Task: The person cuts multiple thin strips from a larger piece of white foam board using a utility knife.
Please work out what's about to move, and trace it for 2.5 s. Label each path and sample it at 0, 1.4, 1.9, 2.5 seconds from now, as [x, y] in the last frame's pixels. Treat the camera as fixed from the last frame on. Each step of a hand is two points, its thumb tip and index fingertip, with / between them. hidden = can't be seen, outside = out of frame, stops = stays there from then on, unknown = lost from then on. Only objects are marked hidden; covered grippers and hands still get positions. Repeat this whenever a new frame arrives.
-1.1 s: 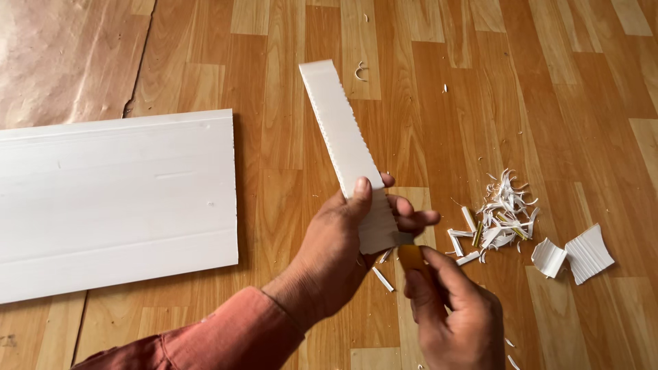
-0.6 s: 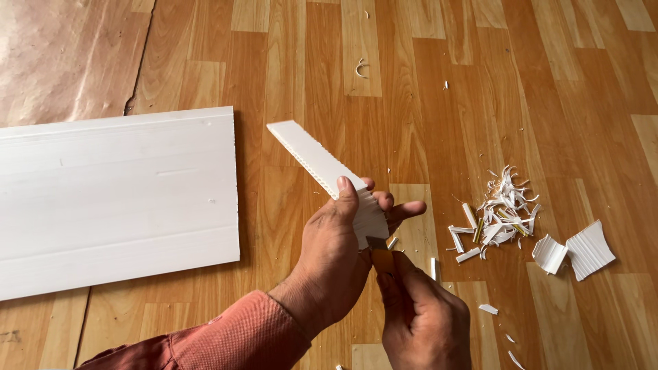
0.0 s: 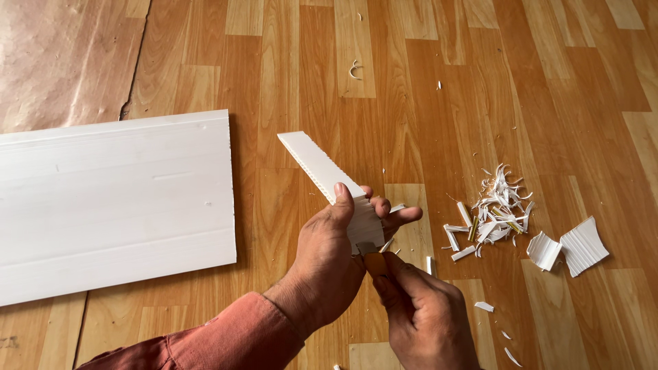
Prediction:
narrow white foam board strip: [335, 187] [345, 191] [322, 149] [320, 140]
yellow utility knife: [377, 268] [377, 285] [416, 256] [394, 260]
left hand: [335, 181]/[371, 196] [344, 190]/[379, 203] [351, 176]/[374, 167] [363, 175]/[380, 159]
right hand: [382, 281]/[378, 250] [383, 298]/[375, 278] [408, 267]/[408, 240] [389, 270]/[399, 257]

